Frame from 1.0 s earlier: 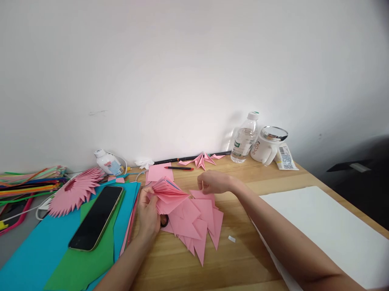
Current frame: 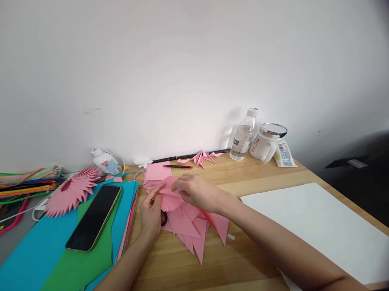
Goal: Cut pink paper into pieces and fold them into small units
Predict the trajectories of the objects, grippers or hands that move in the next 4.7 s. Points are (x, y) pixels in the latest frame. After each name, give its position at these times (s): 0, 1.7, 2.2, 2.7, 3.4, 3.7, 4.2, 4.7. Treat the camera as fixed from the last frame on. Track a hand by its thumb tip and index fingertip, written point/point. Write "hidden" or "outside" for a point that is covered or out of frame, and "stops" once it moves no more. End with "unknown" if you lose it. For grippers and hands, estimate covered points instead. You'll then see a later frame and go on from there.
stack of folded pink paper triangles: (167, 196) (171, 191) (166, 194) (167, 194) (163, 187) (169, 190) (166, 194) (167, 194)
pink paper triangle: hidden (187, 174) (170, 184) (168, 185) hidden hidden hidden hidden
pink paper triangle: hidden hidden hidden hidden (189, 203) (186, 173) (168, 185) (170, 184)
left hand: (162, 194)/(163, 183) (163, 194)/(164, 185) (163, 193)/(165, 183) (164, 194)/(168, 189) (153, 192)/(157, 185) (159, 193)/(161, 183) (164, 195)/(166, 185) (165, 192)/(167, 187)
right hand: (185, 191)/(175, 194) (198, 176)/(200, 183) (178, 196)/(182, 201) (171, 203)/(174, 202) (196, 200)/(190, 194) (198, 173)/(193, 176) (184, 195)/(179, 198) (175, 206)/(173, 201)

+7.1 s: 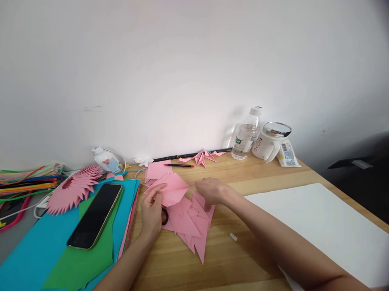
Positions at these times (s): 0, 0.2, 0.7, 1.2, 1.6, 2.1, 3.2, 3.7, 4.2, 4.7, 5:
stack of folded pink paper triangles: hidden (171, 190) (170, 192) (169, 194) (169, 197) (165, 187) (171, 194) (175, 197) (177, 200) (179, 196) (179, 196)
pink paper triangle: hidden hidden (179, 183) (171, 184) (170, 184) hidden hidden hidden hidden hidden hidden
pink paper triangle: hidden hidden hidden hidden hidden hidden (189, 182) (185, 182) (184, 185) (205, 171) (204, 169)

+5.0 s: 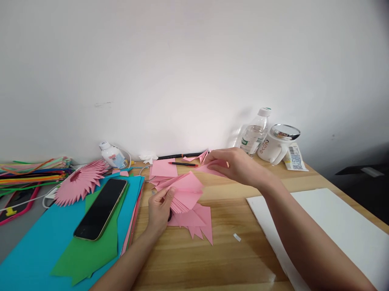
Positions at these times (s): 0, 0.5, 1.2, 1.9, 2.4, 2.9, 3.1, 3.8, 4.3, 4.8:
stack of folded pink paper triangles: (184, 193) (185, 195) (171, 189) (174, 190) (175, 186) (176, 186) (178, 186) (173, 185) (155, 177) (174, 186)
pink paper triangle: (210, 167) (183, 180) (177, 182) hidden hidden hidden hidden hidden hidden hidden
pink paper triangle: hidden hidden hidden hidden hidden hidden hidden hidden (191, 212) (201, 203)
pink paper triangle: hidden hidden hidden hidden hidden hidden hidden hidden (209, 220) (218, 217)
pink paper triangle: (206, 225) (206, 225) (206, 225) (206, 225) (206, 225) (206, 225) (206, 225) (206, 225) (222, 220) (226, 211)
left hand: (175, 190)/(174, 201) (176, 190)/(176, 199) (172, 196)/(177, 187) (171, 187)/(166, 174) (169, 185)/(171, 182) (169, 185)/(169, 182) (174, 189)/(167, 174) (168, 184)/(172, 182) (150, 179)/(150, 176) (168, 184)/(170, 181)
right hand: (212, 166)/(208, 169) (192, 173)/(183, 177) (194, 176)/(191, 173) (185, 182)/(173, 177) (184, 175)/(176, 170) (184, 189)/(174, 168) (186, 180)/(180, 162) (179, 184)/(179, 164) (199, 220)/(179, 207) (202, 190)/(197, 180)

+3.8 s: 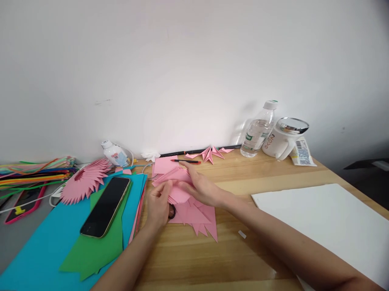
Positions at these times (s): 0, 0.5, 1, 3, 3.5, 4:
stack of folded pink paper triangles: (176, 183) (158, 174) (177, 183) (169, 178) (166, 178) hidden
pink paper triangle: hidden hidden hidden (194, 189) (192, 190) (182, 176)
pink paper triangle: hidden (193, 210) (205, 200) stops
pink paper triangle: hidden (213, 217) (222, 213) stops
pink paper triangle: (211, 223) (226, 217) (231, 208) stops
left hand: (171, 181)/(175, 179) (152, 177)/(153, 174) (171, 181)/(172, 179) (163, 181)/(165, 177) (160, 182)/(162, 176) unknown
right hand: (182, 181)/(181, 161) (203, 217)/(182, 204) (205, 187)/(200, 177) (201, 181)/(204, 178) (202, 187)/(206, 186) (193, 182)/(194, 185)

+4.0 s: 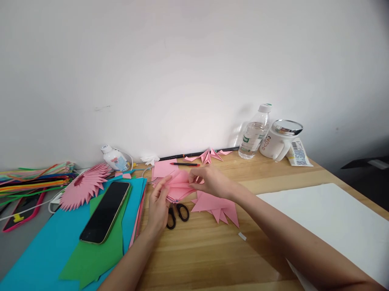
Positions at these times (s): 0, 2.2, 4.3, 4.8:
stack of folded pink paper triangles: hidden (181, 192) (174, 186) (176, 187)
pink paper triangle: hidden hidden (200, 184) (193, 164)
right hand: (192, 185)/(193, 187) (195, 186)/(195, 189) (203, 178)/(202, 175) (194, 164)/(190, 172)

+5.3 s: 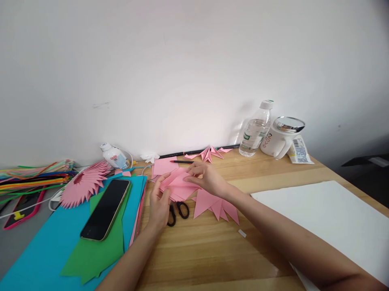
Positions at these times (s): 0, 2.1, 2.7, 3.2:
pink paper triangle: (205, 202) (195, 181) (180, 177) (181, 181)
left hand: (173, 187)/(170, 172) (170, 191)/(175, 181) (174, 182)/(176, 178) (171, 181)/(172, 175)
right hand: (185, 178)/(194, 183) (205, 170)/(207, 173) (193, 179)/(191, 181) (195, 179)/(195, 185)

